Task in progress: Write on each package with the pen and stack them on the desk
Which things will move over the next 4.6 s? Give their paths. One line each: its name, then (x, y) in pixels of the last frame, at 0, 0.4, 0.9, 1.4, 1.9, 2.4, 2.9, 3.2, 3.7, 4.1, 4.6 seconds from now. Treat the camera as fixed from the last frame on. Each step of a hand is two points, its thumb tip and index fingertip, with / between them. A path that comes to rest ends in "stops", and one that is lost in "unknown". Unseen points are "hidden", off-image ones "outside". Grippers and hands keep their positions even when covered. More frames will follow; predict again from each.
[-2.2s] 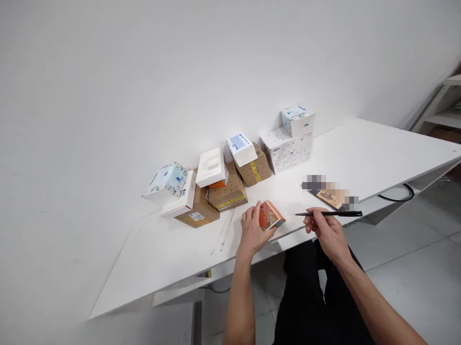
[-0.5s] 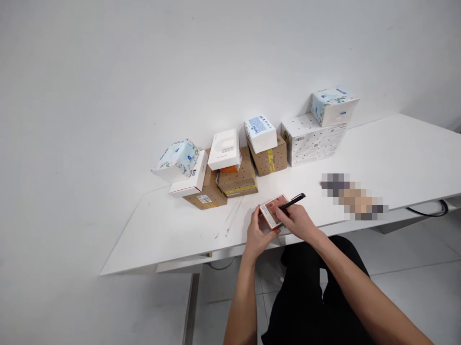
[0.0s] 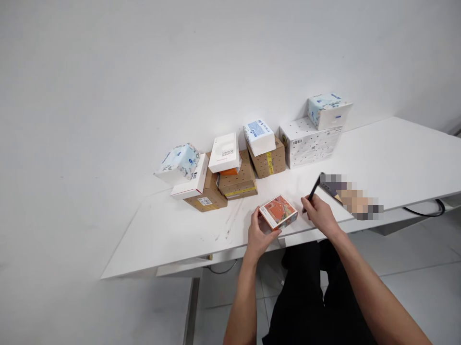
small orange and white box: (278, 213) (277, 211) (278, 212) (280, 212) (282, 212) (281, 212) (280, 207) stops
black pen: (312, 194) (300, 199) stops
smartphone with picture on its case: (349, 196) (349, 196) (349, 196) (349, 196) (347, 196) (348, 207) (307, 257) (300, 255) (297, 250) stops
left hand: (279, 231)/(259, 207) (285, 231)/(257, 206) (279, 228)/(268, 212) (277, 229)/(269, 216) (277, 229)/(271, 218) stops
right hand: (301, 199)/(302, 204) (302, 205)/(304, 201) (313, 206)/(311, 206) (328, 201)/(332, 194) (337, 198)/(346, 188) (347, 214)/(352, 202) (313, 242)/(288, 242) (306, 239)/(282, 241) (303, 234)/(281, 235) (302, 234)/(279, 234) (306, 234)/(283, 234)

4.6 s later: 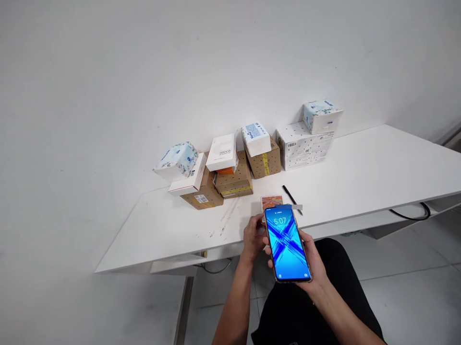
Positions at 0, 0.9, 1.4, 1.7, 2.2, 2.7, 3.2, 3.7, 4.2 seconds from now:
small orange and white box: (272, 202) (273, 209) (275, 210) (275, 211) (274, 208) (273, 209) (273, 210) (268, 208) (215, 148)
smartphone with picture on its case: (287, 242) (308, 235) (329, 230) (329, 230) (328, 227) (335, 194) (338, 194) (345, 201) (345, 201)
left hand: (266, 226)/(264, 217) (270, 226)/(263, 215) (270, 225)/(263, 215) (269, 225)/(263, 215) (270, 224)/(263, 214) (267, 226)/(263, 214) (271, 230)/(263, 214) (277, 222)/(266, 206) (219, 161)/(200, 146)
right hand: (294, 230)/(272, 229) (314, 226)/(293, 221) (339, 224)/(316, 214) (338, 223)/(315, 214) (338, 220)/(316, 213) (333, 201)/(336, 193) (327, 199)/(335, 190) (308, 202)/(305, 204) (307, 204)/(304, 206)

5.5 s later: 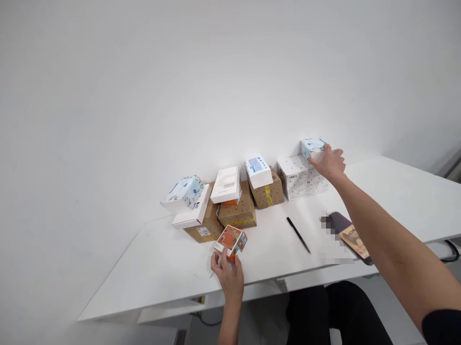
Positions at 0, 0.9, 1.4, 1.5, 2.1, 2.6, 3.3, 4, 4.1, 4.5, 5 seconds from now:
black pen: (298, 235) (298, 235) (298, 235) (298, 235) (298, 235) (298, 235) (310, 229) (310, 250) (308, 255) (317, 263) (314, 237)
blue and white floral tissue pack: (315, 150) (278, 257) (278, 261) (278, 263) (280, 267) (277, 268) (279, 263) (277, 254) (274, 255) (277, 257) (275, 250)
left hand: (235, 257)/(225, 248) (270, 285)/(272, 281) (279, 286)/(265, 267) (283, 295)/(262, 266) (287, 292)/(268, 264) (283, 286)/(263, 264) (276, 275)/(259, 253) (258, 258)/(251, 248) (260, 255)/(251, 243) (276, 265)/(263, 252) (279, 263)/(266, 249)
right hand: (307, 159)/(325, 147) (302, 281)/(305, 256) (300, 282)/(297, 265) (300, 283)/(297, 264) (298, 280)/(295, 261) (303, 256)/(299, 244) (311, 235)/(314, 245) (299, 252)/(297, 253) (295, 256)/(291, 254) (309, 255)/(301, 254) (294, 233)/(287, 230)

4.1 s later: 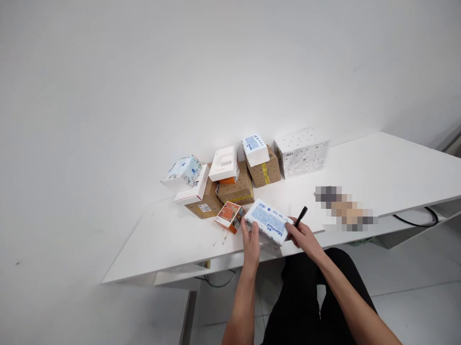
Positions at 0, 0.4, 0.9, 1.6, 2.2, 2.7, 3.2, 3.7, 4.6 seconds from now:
black pen: (297, 221) (305, 227) (301, 201) (273, 197) (272, 197) (321, 204) (318, 216) (303, 223) (298, 194)
blue and white floral tissue pack: (268, 222) (270, 223) (268, 217) (264, 220) (263, 220) (267, 217) (270, 218) (269, 218) (277, 219)
left hand: (255, 223)/(247, 214) (269, 230)/(257, 220) (271, 228)/(260, 217) (268, 228)/(263, 222) (269, 227)/(263, 222) (273, 233)/(253, 217) (265, 225)/(251, 211) (262, 218)/(263, 209) (267, 216)/(271, 211)
right hand: (286, 222)/(283, 221) (299, 221)/(292, 222) (284, 198)/(279, 198) (262, 202)/(265, 209) (262, 204)/(264, 211) (312, 198)/(310, 201) (307, 210)/(304, 211) (289, 215)/(285, 213) (281, 193)/(280, 199)

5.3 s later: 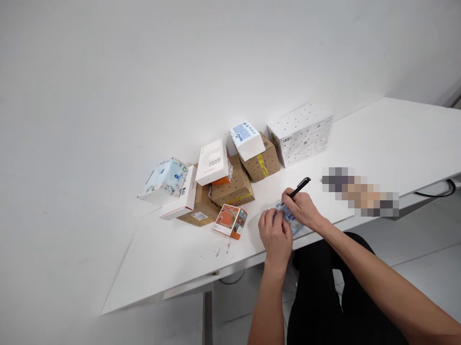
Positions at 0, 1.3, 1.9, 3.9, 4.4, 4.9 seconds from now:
black pen: (296, 191) (338, 192) (327, 206) (310, 208) (311, 207) (329, 205)
blue and white floral tissue pack: (290, 219) (291, 216) (289, 217) (217, 216) stops
left hand: (280, 221)/(284, 211) (280, 220)/(283, 213) (297, 236)/(277, 210) unknown
right hand: (283, 196)/(287, 204) (328, 185)/(322, 186) (313, 196)/(310, 192) (307, 200)/(300, 191) (307, 200)/(301, 191) (322, 195)/(313, 189)

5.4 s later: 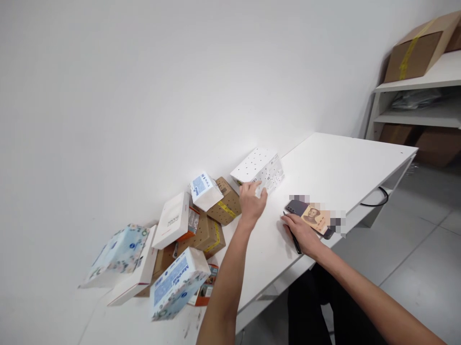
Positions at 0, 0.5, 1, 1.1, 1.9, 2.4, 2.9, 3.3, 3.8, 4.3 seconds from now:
black pen: (292, 234) (293, 234) (306, 240) (306, 235) (308, 254) (310, 271) (306, 265) (316, 276) (321, 274) (244, 253)
white speckled box with avocado print: (259, 172) (260, 174) (264, 193) (258, 208) (253, 247) (254, 247) (252, 248) (254, 249) (259, 249) (246, 263)
left hand: (264, 188)/(260, 180) (261, 180)/(249, 166) (271, 203)/(253, 183) (265, 226)/(246, 200) unknown
right hand: (285, 224)/(278, 219) (286, 224)/(278, 218) (294, 226)/(288, 222) (296, 225)/(290, 221) (287, 238)/(279, 227) (293, 262)/(286, 244) (287, 247)/(283, 239) (292, 262)/(289, 244) (300, 258)/(297, 245) (220, 248)/(220, 253)

